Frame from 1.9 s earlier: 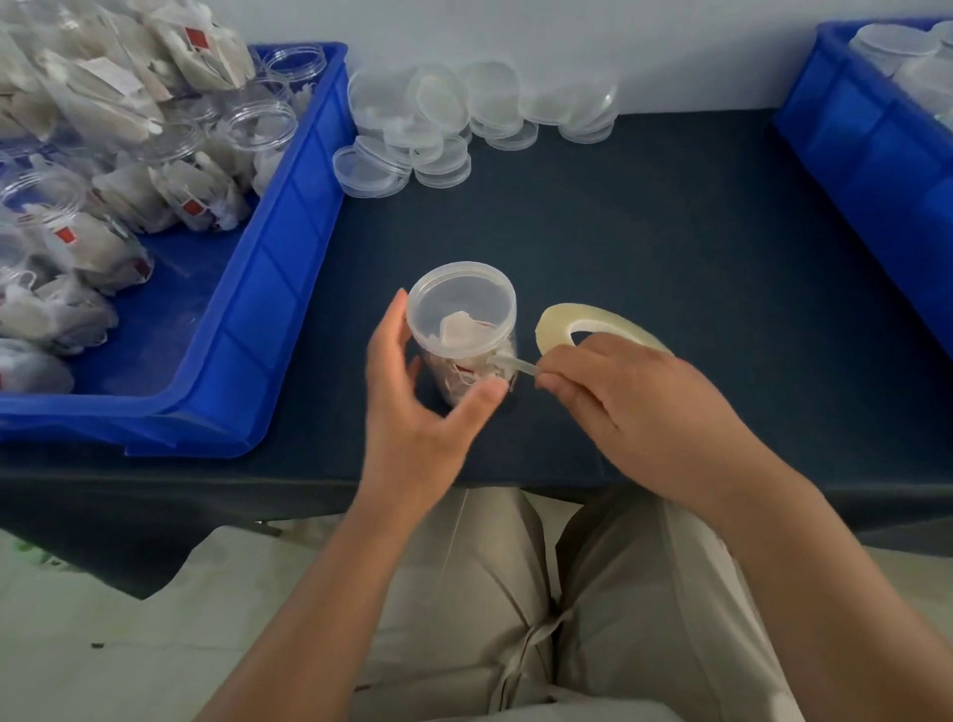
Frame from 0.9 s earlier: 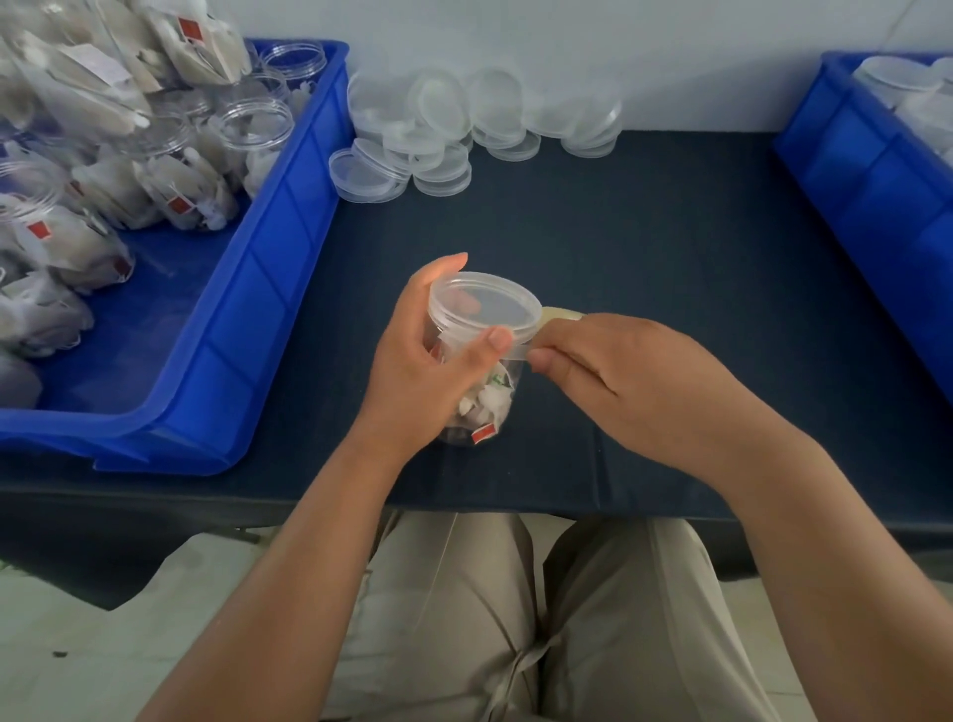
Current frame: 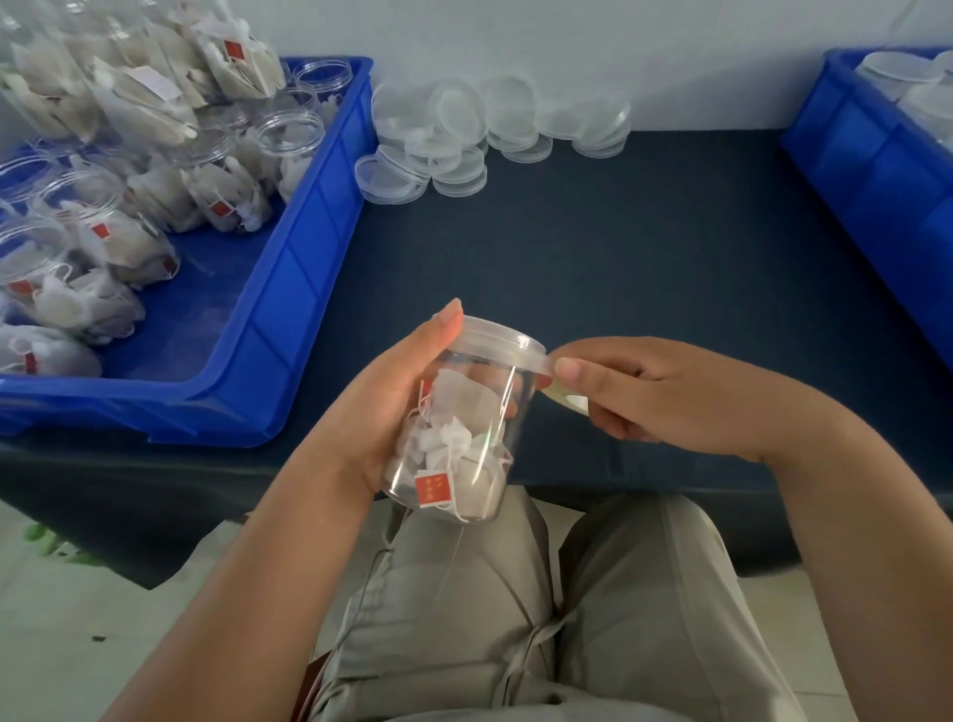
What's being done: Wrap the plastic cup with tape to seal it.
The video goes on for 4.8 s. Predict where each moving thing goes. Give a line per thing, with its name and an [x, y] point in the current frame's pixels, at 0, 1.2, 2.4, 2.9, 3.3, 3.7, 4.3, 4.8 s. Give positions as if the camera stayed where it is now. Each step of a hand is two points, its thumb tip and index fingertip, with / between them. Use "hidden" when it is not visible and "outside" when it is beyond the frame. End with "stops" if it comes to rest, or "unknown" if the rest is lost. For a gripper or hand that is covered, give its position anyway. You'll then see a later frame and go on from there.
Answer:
clear plastic cup of tea bags: [465, 421] [463, 406] [485, 405] [453, 442] [478, 453] [484, 441] [439, 437] [471, 451]
roll of tape: [573, 397] hidden hidden hidden hidden hidden hidden [565, 416]
left hand: [467, 308]/[509, 357] [520, 334]/[467, 272] [501, 310]/[483, 280] [494, 349]/[471, 310] [479, 332]/[514, 370] [487, 340]/[499, 327] [460, 328]/[459, 327] [434, 318]/[482, 342]
right hand: [563, 352]/[528, 387] [523, 374]/[510, 393] [540, 357]/[535, 403] [573, 386]/[542, 380] [549, 374]/[506, 380] [532, 375]/[543, 429] [567, 376]/[544, 367] [557, 382]/[525, 376]

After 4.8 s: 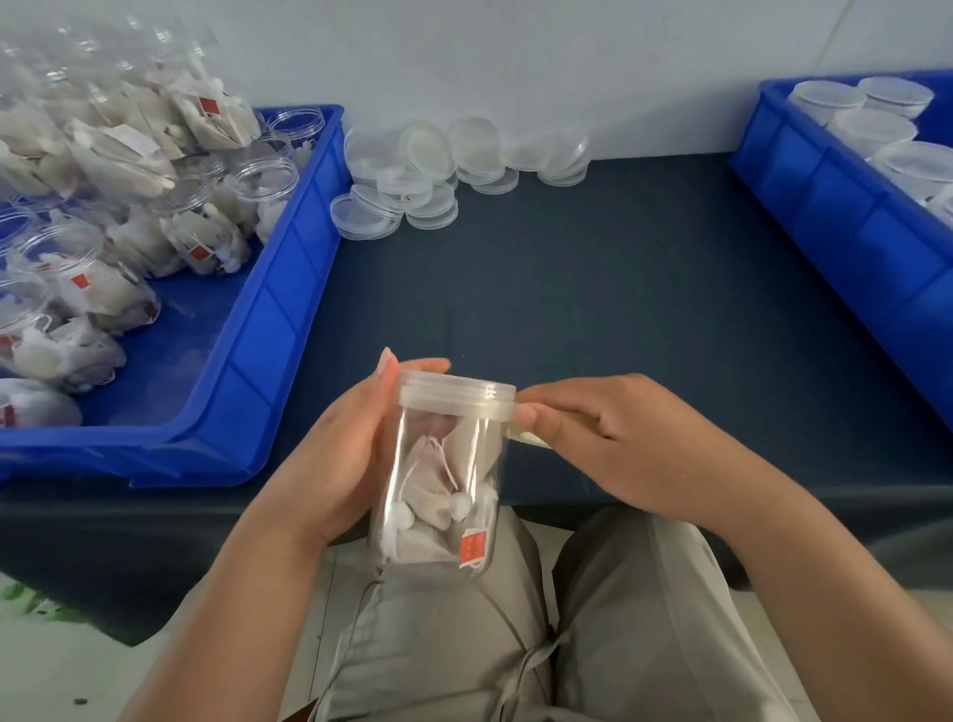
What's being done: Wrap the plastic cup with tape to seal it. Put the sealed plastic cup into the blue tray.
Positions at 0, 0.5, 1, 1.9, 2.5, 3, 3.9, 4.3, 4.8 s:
clear plastic cup of tea bags: [444, 475] [439, 460] [442, 480] [367, 429] [420, 441] [450, 437] [461, 400] [488, 405] [760, 206]
roll of tape: [530, 435] [543, 436] [564, 404] [596, 354] [539, 368] stops
left hand: [400, 350]/[452, 368] [492, 406]/[442, 343] [440, 386]/[465, 384] [349, 354]/[390, 330] [406, 367]/[407, 332] [447, 369]/[434, 335] [519, 399]/[433, 306] [525, 456]/[431, 308] [528, 385]/[528, 316]
right hand: [519, 403]/[493, 399] [503, 415]/[491, 427] [510, 414]/[471, 394] [577, 379]/[563, 352] [488, 402]/[491, 379] [487, 377]/[500, 407] [527, 393]/[510, 337] [450, 477]/[521, 314] [753, 212]/[788, 99]

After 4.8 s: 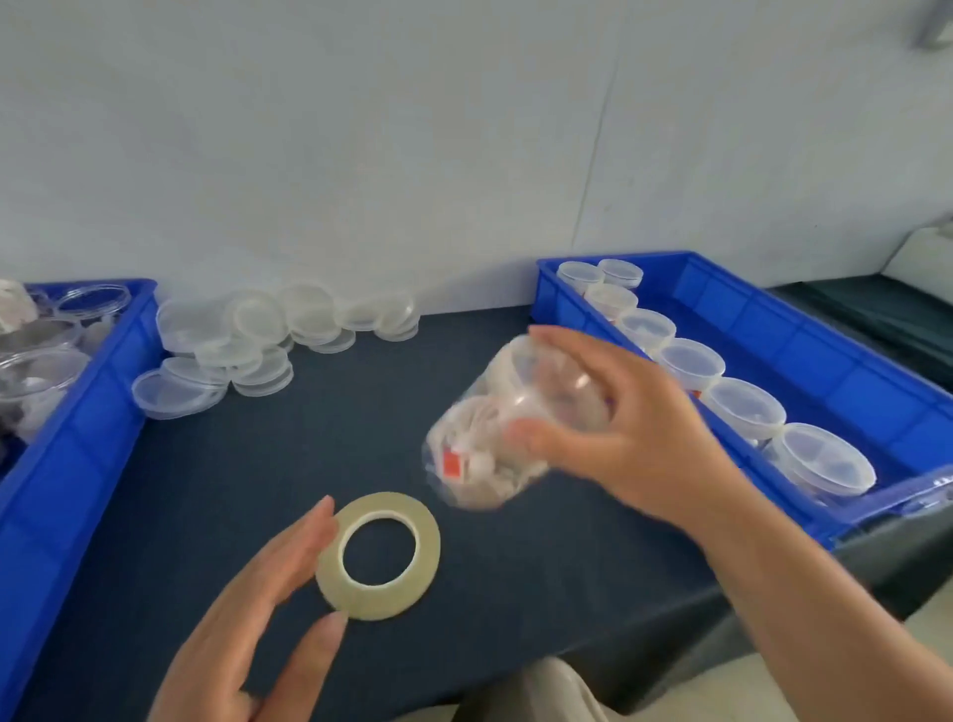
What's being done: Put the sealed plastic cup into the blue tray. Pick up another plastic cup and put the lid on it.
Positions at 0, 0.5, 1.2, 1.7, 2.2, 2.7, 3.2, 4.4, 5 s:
clear plastic cup of tea bags: [509, 424] hidden hidden [647, 295] stops
clear plastic cup of tea bags: [42, 395] [42, 395] [42, 395] [42, 395] [42, 395] [42, 395] [38, 392] [236, 501] [243, 517]

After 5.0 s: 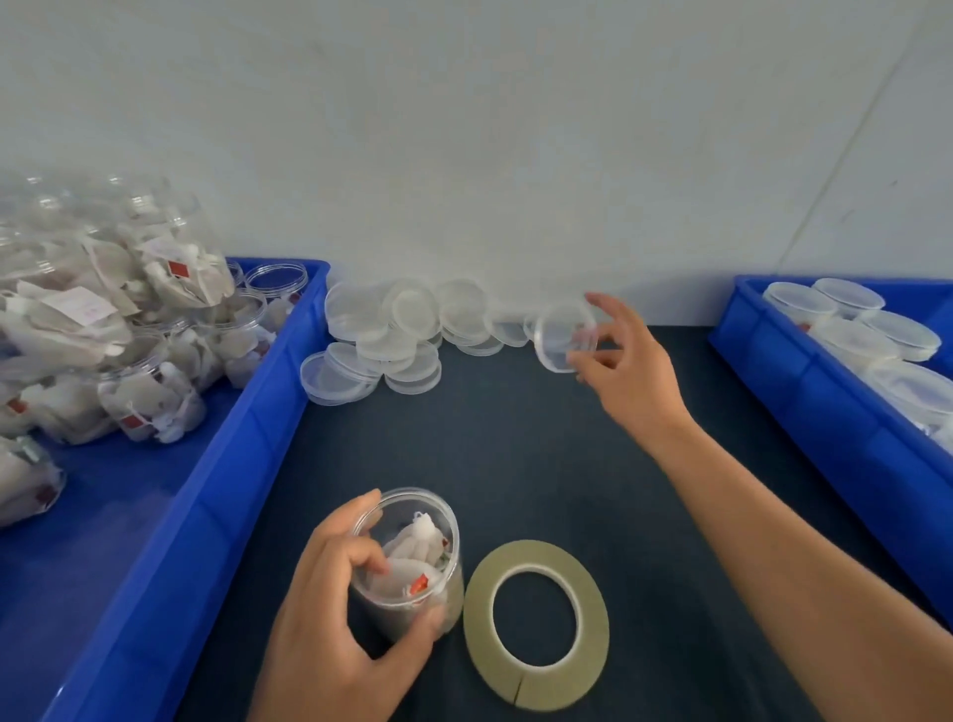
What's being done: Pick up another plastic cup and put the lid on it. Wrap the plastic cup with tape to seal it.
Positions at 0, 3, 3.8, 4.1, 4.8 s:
roll of tape: [536, 622] [536, 622] outside outside outside
clear plastic cup of tea bags: [410, 563] outside [445, 663] stops
translucent plastic lid: [566, 336] outside [434, 596] stops
left hand: [441, 625]/[397, 578] outside/[374, 647] [512, 708]/[420, 515] outside outside
right hand: [581, 352]/[584, 304] outside/[445, 646] outside outside outside

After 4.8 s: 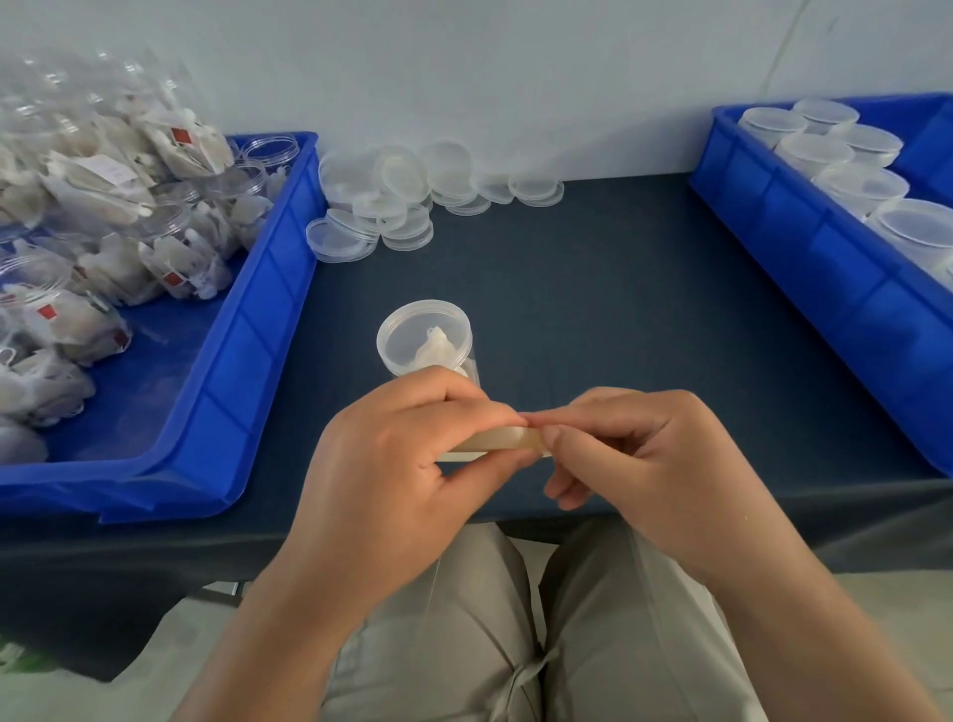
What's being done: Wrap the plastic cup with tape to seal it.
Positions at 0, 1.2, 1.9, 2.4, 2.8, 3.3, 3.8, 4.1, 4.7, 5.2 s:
roll of tape: [491, 444] [497, 442] [495, 443] [499, 448] [485, 444] [500, 445] [443, 459] [481, 452] [507, 435] [543, 422]
left hand: [528, 440]/[517, 421] [515, 440]/[515, 425] [512, 438]/[515, 423] [505, 441]/[505, 435] [504, 427]/[492, 429] [502, 440]/[491, 451] [508, 471]/[500, 491] [497, 449]/[487, 448] [477, 405]/[484, 365] [484, 415]/[493, 404]
right hand: [553, 428]/[517, 425] [542, 424]/[508, 427] [535, 422]/[503, 419] [538, 439]/[504, 446] [517, 429]/[499, 424] [521, 448]/[521, 476] [527, 470]/[528, 508] [547, 460]/[552, 486] [519, 429]/[519, 458] [508, 459]/[544, 459]

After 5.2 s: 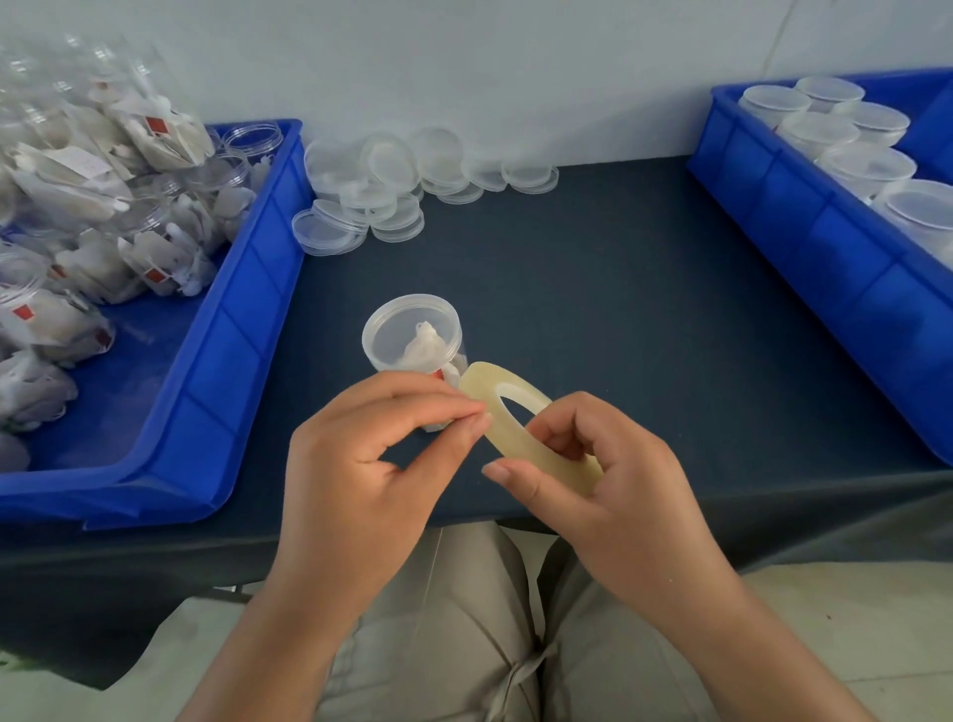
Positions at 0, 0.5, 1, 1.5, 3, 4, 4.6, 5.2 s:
roll of tape: [530, 427] [524, 436] [517, 436] [512, 439] [521, 436] [522, 468] [519, 465] [512, 463]
left hand: [471, 417]/[480, 406] [466, 412]/[473, 405] [460, 417]/[459, 407] [459, 418]/[456, 413] [466, 423]/[466, 424] [503, 436]/[506, 415] [499, 431]/[519, 403] [509, 441]/[515, 418]
right hand: [495, 465]/[533, 463] [482, 458]/[524, 467] [488, 450]/[518, 463] [482, 452]/[516, 467] [482, 474]/[520, 461] [525, 430]/[519, 423] [526, 419]/[509, 429] [515, 422]/[503, 439]

